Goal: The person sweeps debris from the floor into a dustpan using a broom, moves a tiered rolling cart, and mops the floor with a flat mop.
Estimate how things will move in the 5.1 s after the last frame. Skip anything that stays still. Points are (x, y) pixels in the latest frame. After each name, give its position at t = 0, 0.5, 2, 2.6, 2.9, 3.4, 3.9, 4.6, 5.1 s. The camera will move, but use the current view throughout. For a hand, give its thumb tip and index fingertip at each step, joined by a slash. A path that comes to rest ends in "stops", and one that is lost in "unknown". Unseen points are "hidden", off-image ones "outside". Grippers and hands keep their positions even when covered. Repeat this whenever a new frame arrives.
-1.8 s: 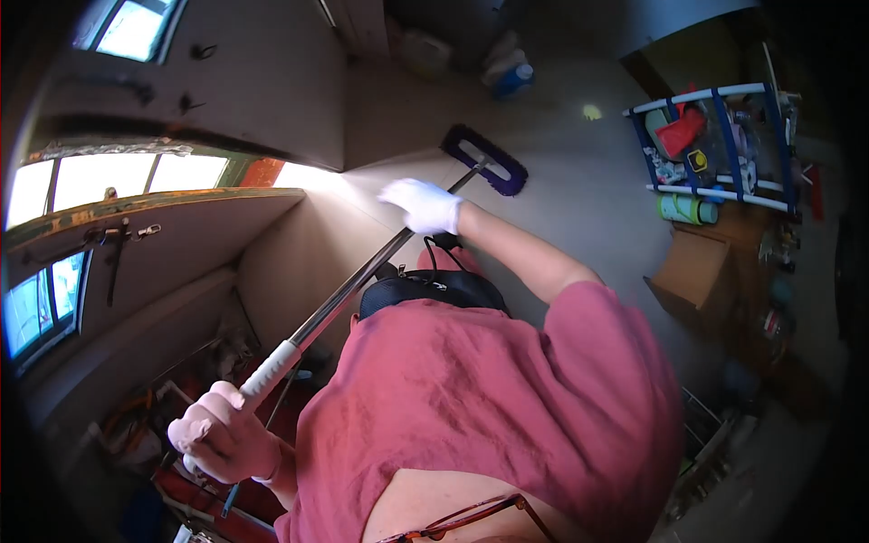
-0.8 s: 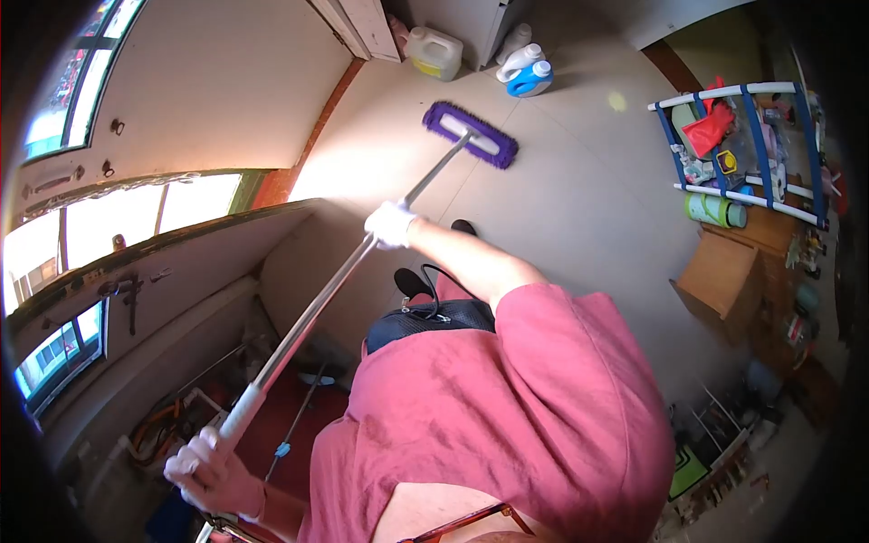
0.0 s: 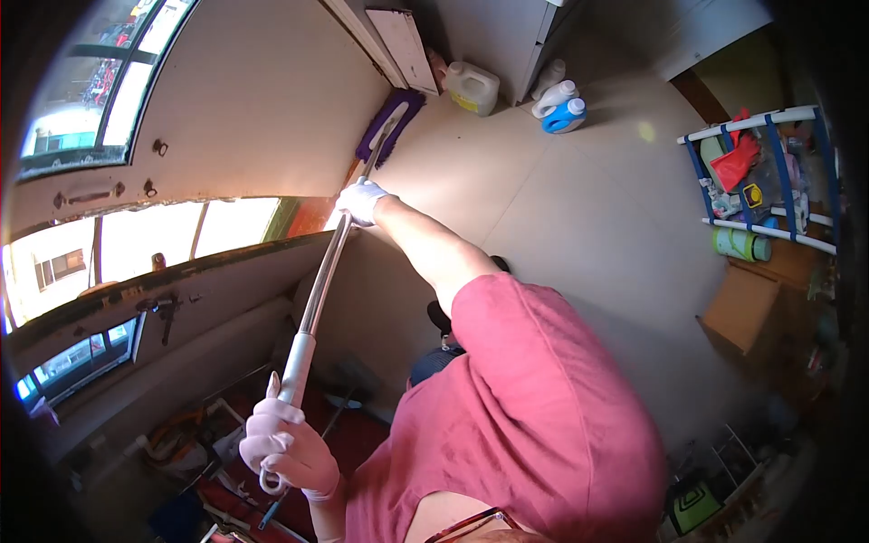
purple flat mop with metal handle: (348, 217) (367, 202) (464, 299) (551, 328) (597, 295) (492, 360) (526, 401) (581, 462) (487, 416)
left hand: (267, 459)/(284, 444) (211, 462)/(243, 457) (208, 501)/(232, 508) outside/(279, 535) (522, 444)/(510, 447) outside/(267, 526) outside (562, 509)/(555, 503) (248, 489)/(241, 465)
right hand: (343, 219)/(350, 215) (345, 203)/(361, 201) (402, 293)/(406, 289) (474, 288)/(480, 286) (560, 252)/(567, 250) (421, 316)/(428, 308) (456, 339)/(461, 336) (569, 421)/(569, 423) (442, 350)/(451, 351)

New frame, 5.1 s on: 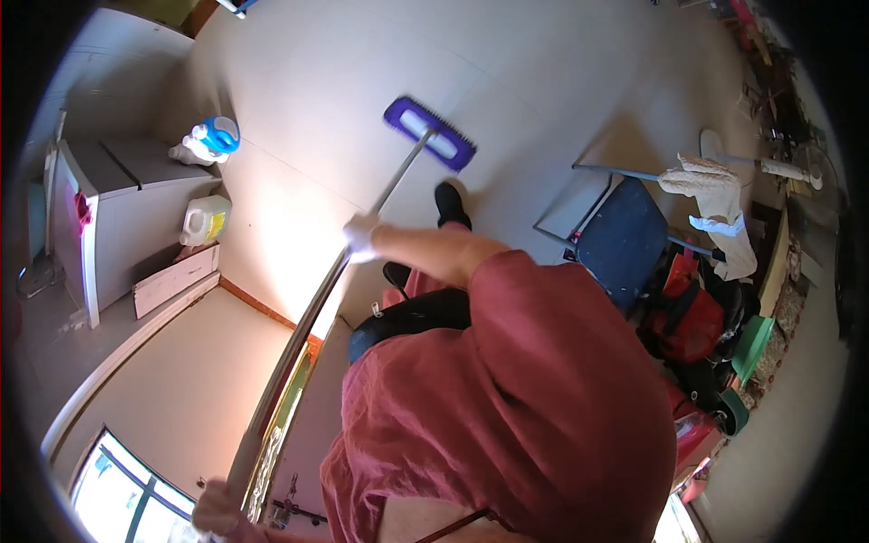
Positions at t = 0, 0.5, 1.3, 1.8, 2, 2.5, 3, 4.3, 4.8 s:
purple flat mop with metal handle: (377, 208) (357, 248) (519, 108) (353, 178) (368, 180) (405, 185) (525, 152) (341, 188) (335, 158)
left hand: (224, 527)/(231, 519) outside (534, 128)/(518, 148) (255, 515)/(271, 512) unknown
right hand: (349, 257)/(358, 245) (331, 293)/(341, 281) (501, 106)/(514, 110) (339, 224)/(338, 218) unknown

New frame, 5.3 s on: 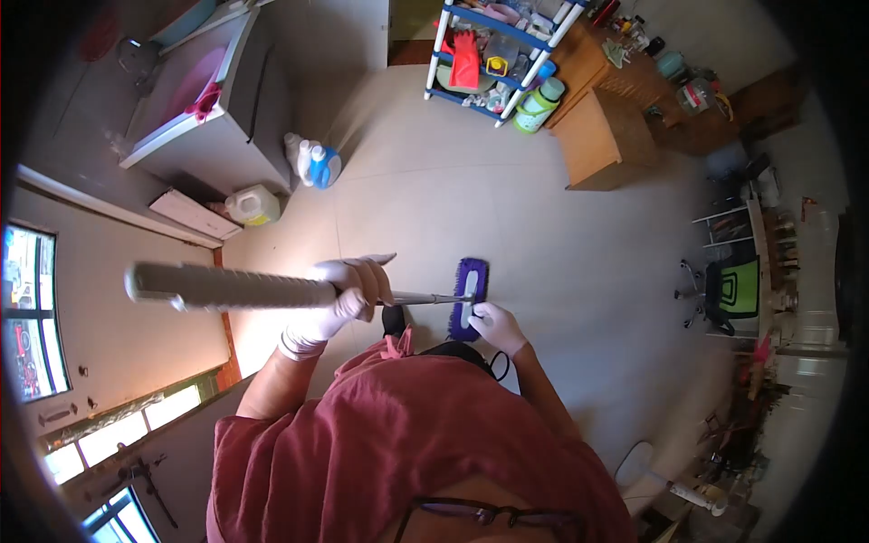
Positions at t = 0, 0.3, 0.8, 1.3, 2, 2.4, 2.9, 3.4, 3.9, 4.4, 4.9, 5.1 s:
purple flat mop with metal handle: (405, 299) (377, 229) (403, 174) (284, 110) (172, 114) (175, 182) (198, 179) stops
blue and white tiered cart: (500, 54) (500, 54) (500, 54) (500, 54) (500, 54) (500, 54) (500, 54) (500, 54) (500, 54) (515, 31) (521, 37) (518, 38)
left hand: (362, 302)/(358, 311) (292, 188)/(305, 224) (282, 106)/(328, 177) (171, 12)/(187, 41) (114, 53)/(113, 71) (109, 154)/(92, 169) (248, 192)/(244, 191) (372, 79)/(369, 86) outside outside outside outside
right hand: (471, 320)/(477, 311) (532, 329)/(536, 328) (581, 282)/(581, 286) unknown

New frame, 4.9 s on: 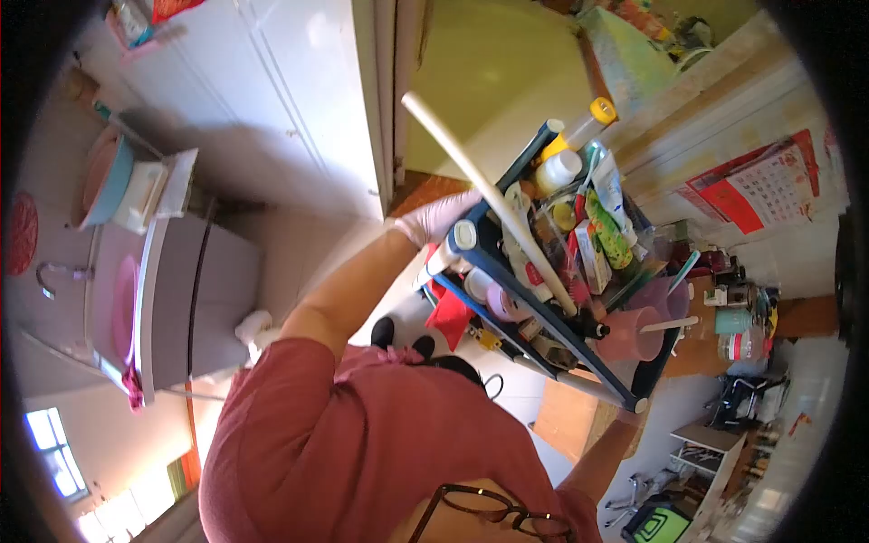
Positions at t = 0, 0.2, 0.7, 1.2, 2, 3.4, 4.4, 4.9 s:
blue and white tiered cart: (557, 271) (551, 271) (564, 267) (537, 256) (521, 238) (519, 202) (529, 201) (524, 217)
left hand: (491, 190)/(512, 207) (496, 205)/(511, 202) (497, 184)/(520, 216) (489, 225)/(496, 228) (494, 283)/(488, 263) (387, 303)/(411, 290) (396, 269)/(402, 269) (400, 312)/(425, 302)
right hand: (668, 355)/(662, 335) (676, 337)/(668, 318) (673, 346)/(664, 329) (676, 340)/(665, 323) (672, 304)/(664, 302) (655, 279)/(648, 280) (656, 281)/(650, 273) (660, 263)/(650, 257)

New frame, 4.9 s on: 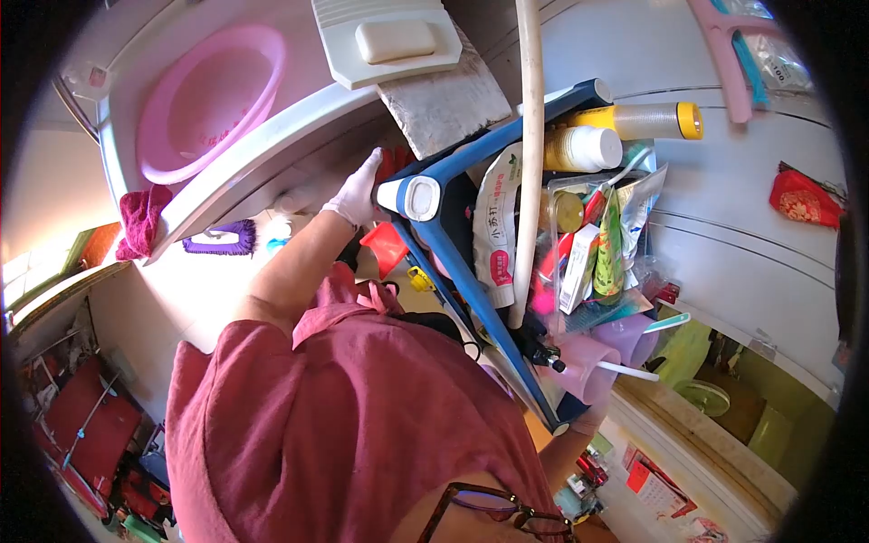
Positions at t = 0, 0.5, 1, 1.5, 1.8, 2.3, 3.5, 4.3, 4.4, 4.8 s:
blue and white tiered cart: (530, 244) (523, 229) (521, 225) (506, 213) (509, 223) (503, 224) (507, 265) (200, 306) stops
left hand: (381, 153)/(404, 172) (391, 174)/(404, 189) (393, 161)/(407, 172) (398, 153)/(407, 132) (399, 120)/(415, 124) (397, 110)/(422, 122) (393, 117)/(403, 129) (272, 378)/(266, 376) (275, 391)/(268, 387) (308, 423)/(305, 411)
right hand: (609, 362)/(604, 351) (610, 358)/(604, 346) (609, 358)/(603, 344) (603, 366)/(598, 350) (602, 371)/(598, 354) (605, 365)/(600, 347) (602, 367)/(598, 349) (476, 432)/(471, 434) (435, 440)/(432, 447) (422, 442)/(421, 439)

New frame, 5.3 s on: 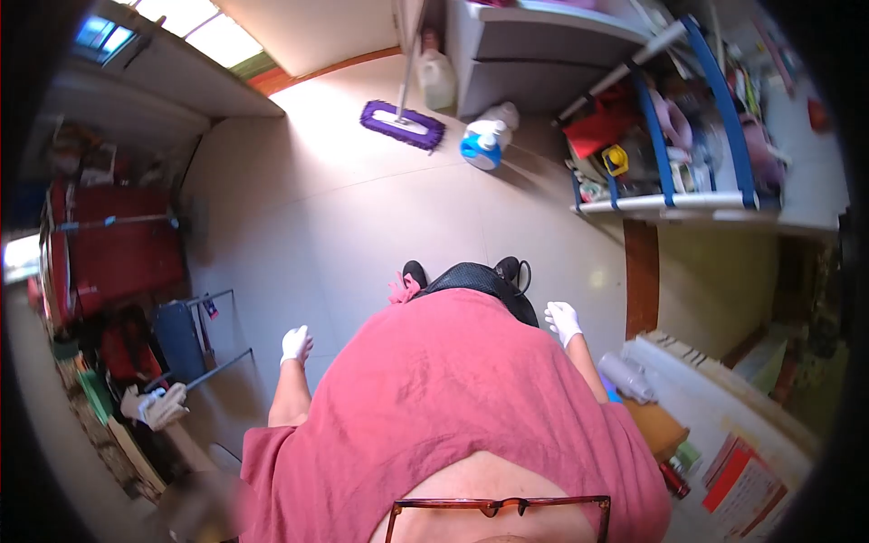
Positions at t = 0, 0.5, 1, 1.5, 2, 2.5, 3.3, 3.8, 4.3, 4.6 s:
purple flat mop with metal handle: (406, 75) (406, 75) (406, 75) outside (410, 14) (410, 55) (408, 50) (445, 43) (459, 114) (419, 126)
wooden door with window and latch: (163, 68) (163, 68) (163, 68) (163, 68) (163, 68) (153, 26) (141, 46) (133, 70) (121, 83) (109, 69)
left hand: (304, 325)/(307, 331) (328, 309)/(331, 313) (307, 232)/(309, 238) (308, 273)/(313, 282) (215, 189)/(215, 191) (180, 0)/outside (164, 24)/(163, 18) (117, 84)/(117, 74) (136, 64)/(128, 66) outside
right hand: (547, 303)/(548, 305) (478, 153)/(482, 153) outside outside outside outside outside outside (399, 24)/(402, 22) (324, 18)/(334, 17)

